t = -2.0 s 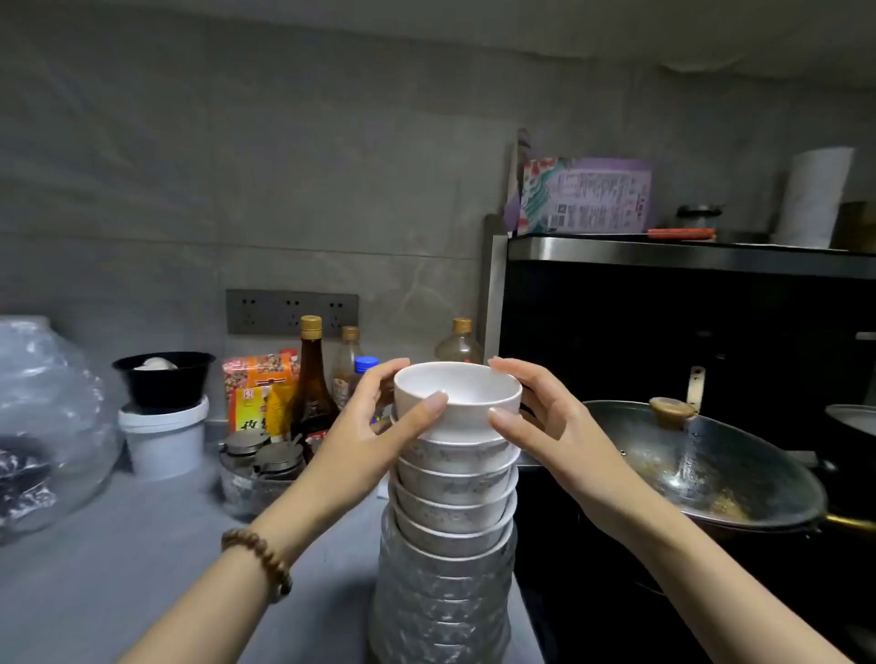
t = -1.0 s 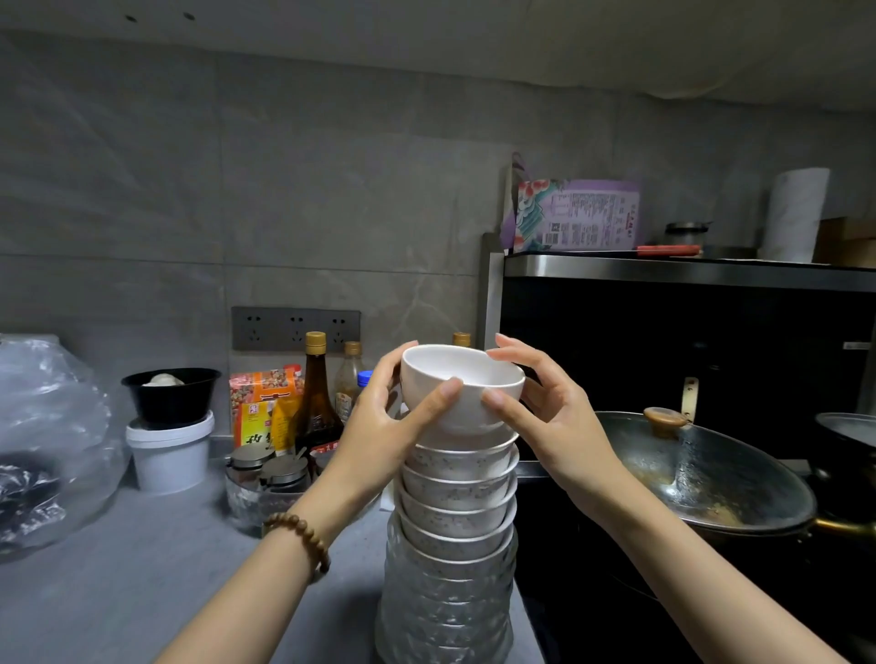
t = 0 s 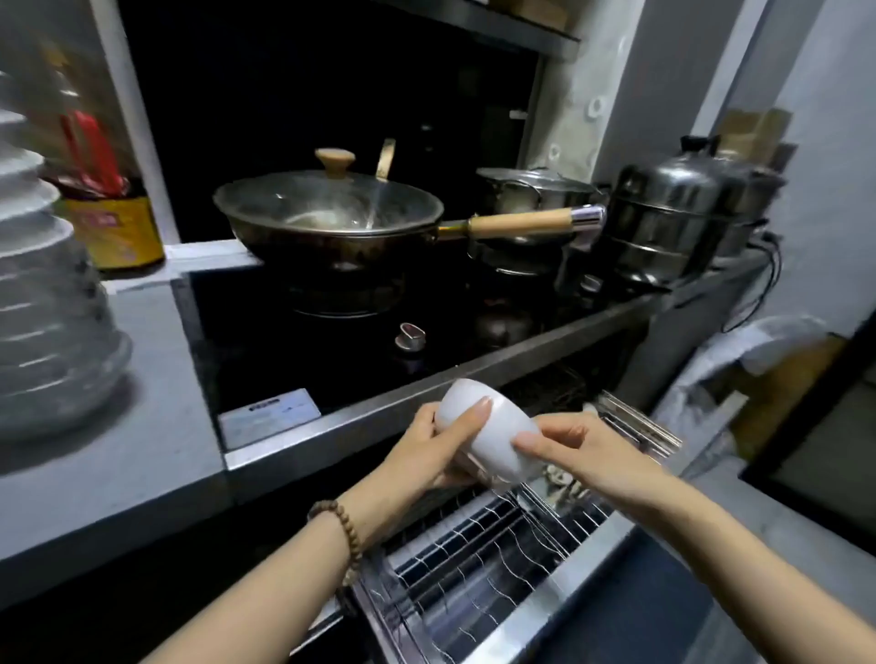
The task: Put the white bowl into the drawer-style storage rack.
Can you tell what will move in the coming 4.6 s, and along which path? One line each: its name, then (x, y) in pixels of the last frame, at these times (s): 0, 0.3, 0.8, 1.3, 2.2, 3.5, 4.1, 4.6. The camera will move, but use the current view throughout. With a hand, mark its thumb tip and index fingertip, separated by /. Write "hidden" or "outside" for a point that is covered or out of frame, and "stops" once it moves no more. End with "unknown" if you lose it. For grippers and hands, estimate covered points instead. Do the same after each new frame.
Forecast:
plain white bowl: (487, 433) (494, 486) (483, 497) (482, 499) (490, 490) stops
white patterned bowl: (4, 129) (4, 129) (4, 129) (4, 129) (4, 129) (4, 129) outside outside
left hand: (492, 407)/(477, 414) (506, 469)/(487, 472) (486, 477)/(467, 480) (487, 481)/(461, 475) (492, 474)/(482, 468) outside outside outside
right hand: (513, 438)/(501, 454) (513, 482)/(514, 486) (496, 488)/(504, 489) (494, 493)/(502, 495) (547, 467)/(543, 457) outside outside outside

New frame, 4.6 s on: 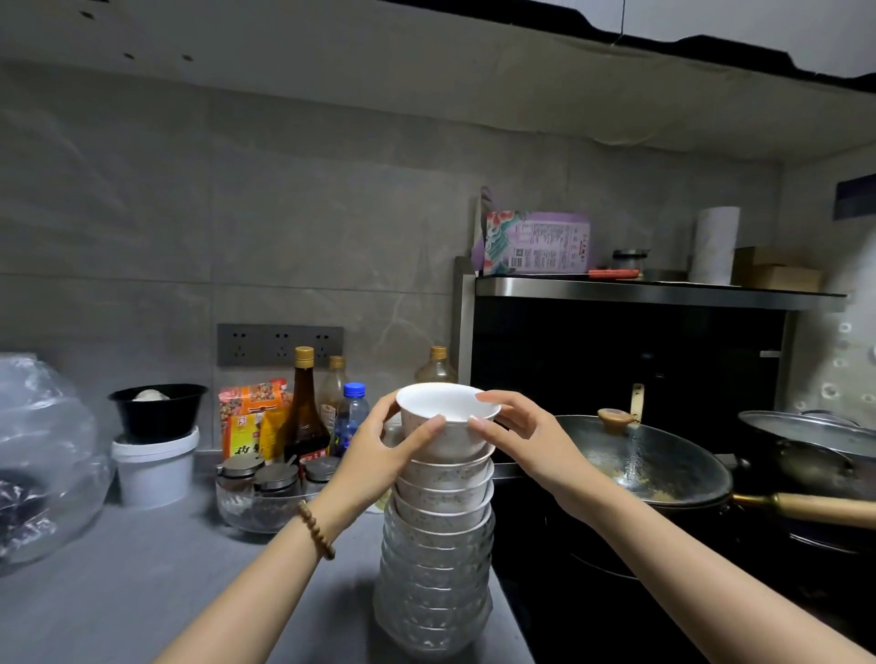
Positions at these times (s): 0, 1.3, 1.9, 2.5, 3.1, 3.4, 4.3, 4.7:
white patterned bowl: (448, 418) outside outside outside outside outside hidden hidden
left hand: (439, 419)/(421, 386) outside outside outside outside outside (679, 502)/(633, 425) (470, 441)/(445, 389)
right hand: (469, 423)/(469, 400) outside outside outside outside outside (752, 544)/(733, 471) (523, 463)/(524, 410)

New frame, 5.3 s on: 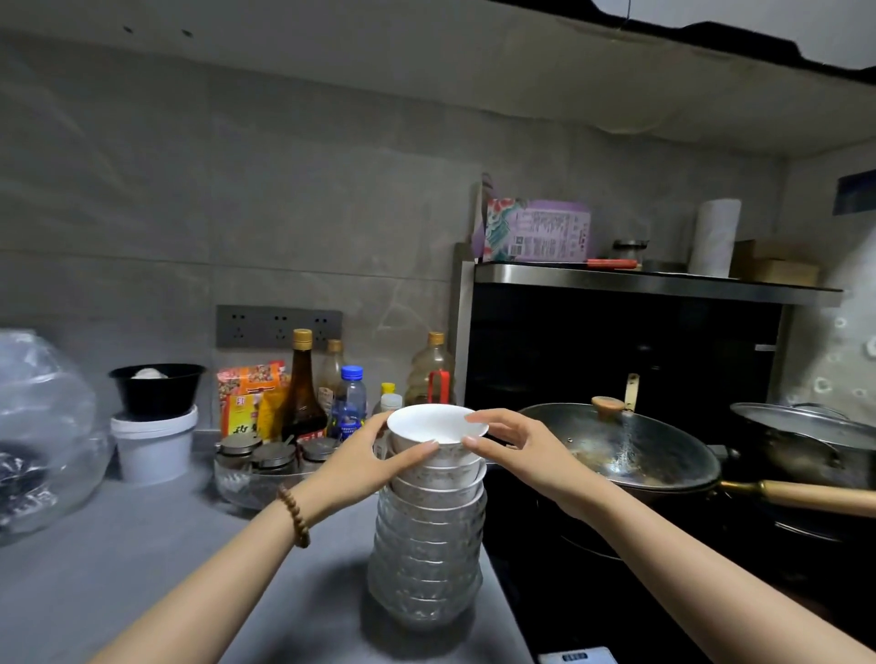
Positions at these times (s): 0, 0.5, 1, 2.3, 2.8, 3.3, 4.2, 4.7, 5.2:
white patterned bowl: (437, 431) (438, 416) (577, 410) outside outside outside outside stops
left hand: (433, 440)/(412, 405) (437, 421)/(417, 384) (595, 411)/(561, 371) outside outside outside outside (864, 635)/(819, 576) (571, 427)/(546, 385)
right hand: (461, 440)/(458, 420) (463, 421)/(466, 418) (650, 413)/(616, 430) outside outside outside outside outside (648, 471)/(640, 417)

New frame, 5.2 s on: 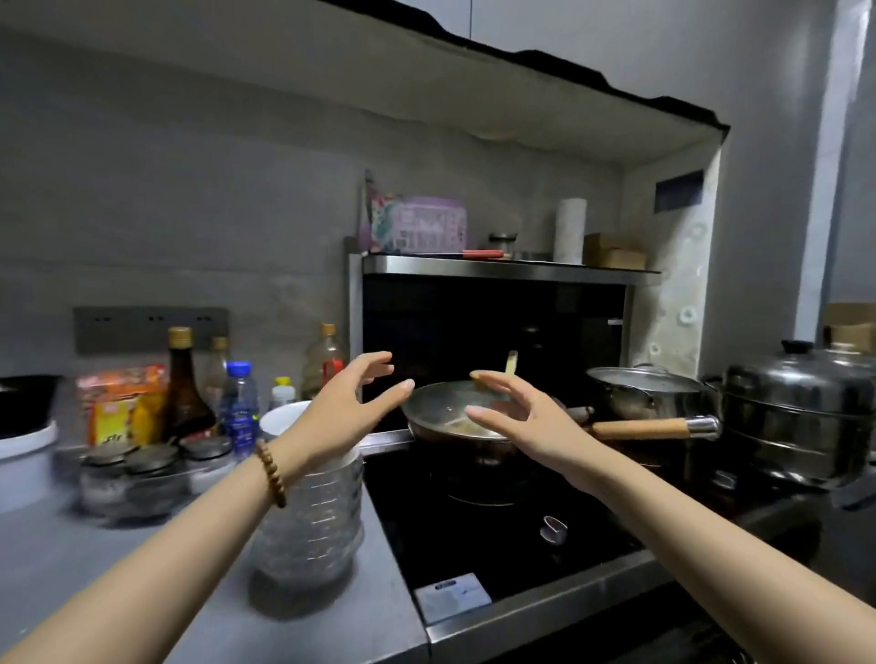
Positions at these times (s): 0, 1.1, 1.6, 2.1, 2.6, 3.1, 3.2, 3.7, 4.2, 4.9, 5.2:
white patterned bowl: (290, 423) (315, 428) (315, 394) (472, 415) (630, 634) outside outside outside outside outside outside
left hand: (409, 383)/(396, 353) (294, 434)/(282, 403) (298, 389)/(291, 357) (470, 407)/(456, 379) (635, 612)/(619, 601) outside outside outside outside outside outside
right hand: (466, 411)/(470, 372) (316, 435)/(325, 407) (323, 389)/(324, 389) (504, 400)/(486, 439) (662, 633)/(649, 648) outside outside outside outside outside outside

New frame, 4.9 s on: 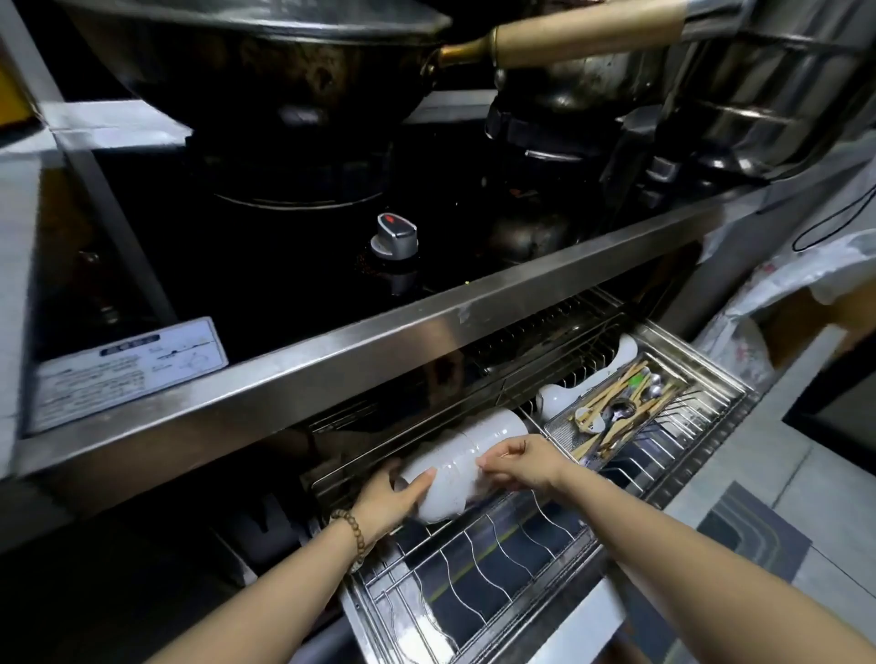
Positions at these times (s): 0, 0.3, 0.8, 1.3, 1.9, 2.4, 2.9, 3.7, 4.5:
white patterned bowl: hidden hidden hidden hidden hidden hidden hidden (415, 146) (417, 504)
left hand: (436, 470)/(399, 459) (466, 469)/(448, 448) (404, 68)/outside unknown
right hand: (479, 467)/(485, 469) (530, 464)/(530, 450) (648, 193)/(662, 66) unknown

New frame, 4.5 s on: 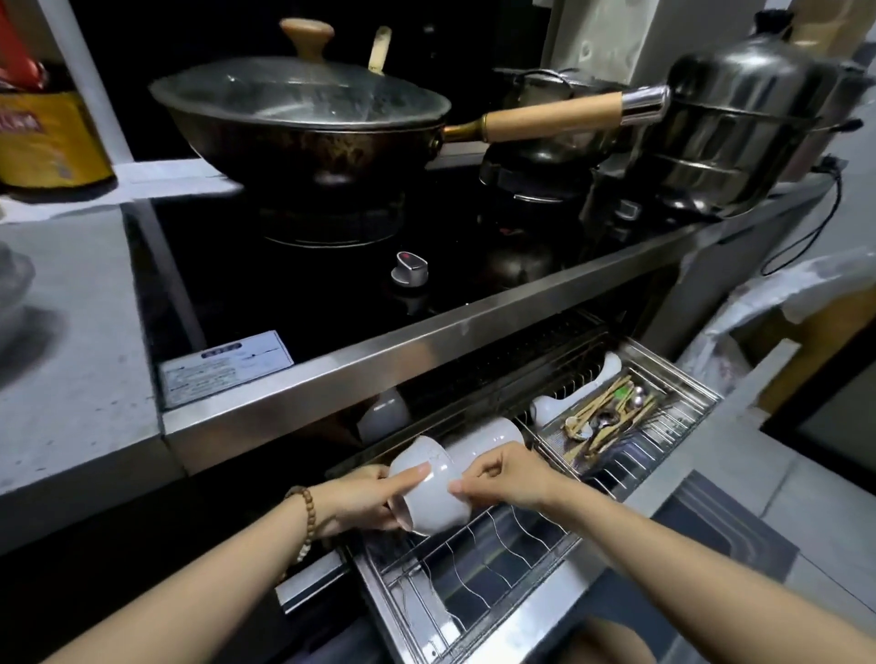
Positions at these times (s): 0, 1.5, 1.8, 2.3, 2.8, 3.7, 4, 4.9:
white patterned bowl: (428, 486) (418, 499) (419, 499) (404, 520) stops
left hand: (432, 467)/(424, 485) (422, 480)/(381, 477) (421, 473)/(388, 466) (483, 398)/(477, 372) outside outside outside unknown
right hand: (452, 491)/(457, 495) (434, 490)/(447, 493) (458, 451)/(463, 463) (558, 368)/(558, 349) (353, 94)/(393, 37) outside outside unknown

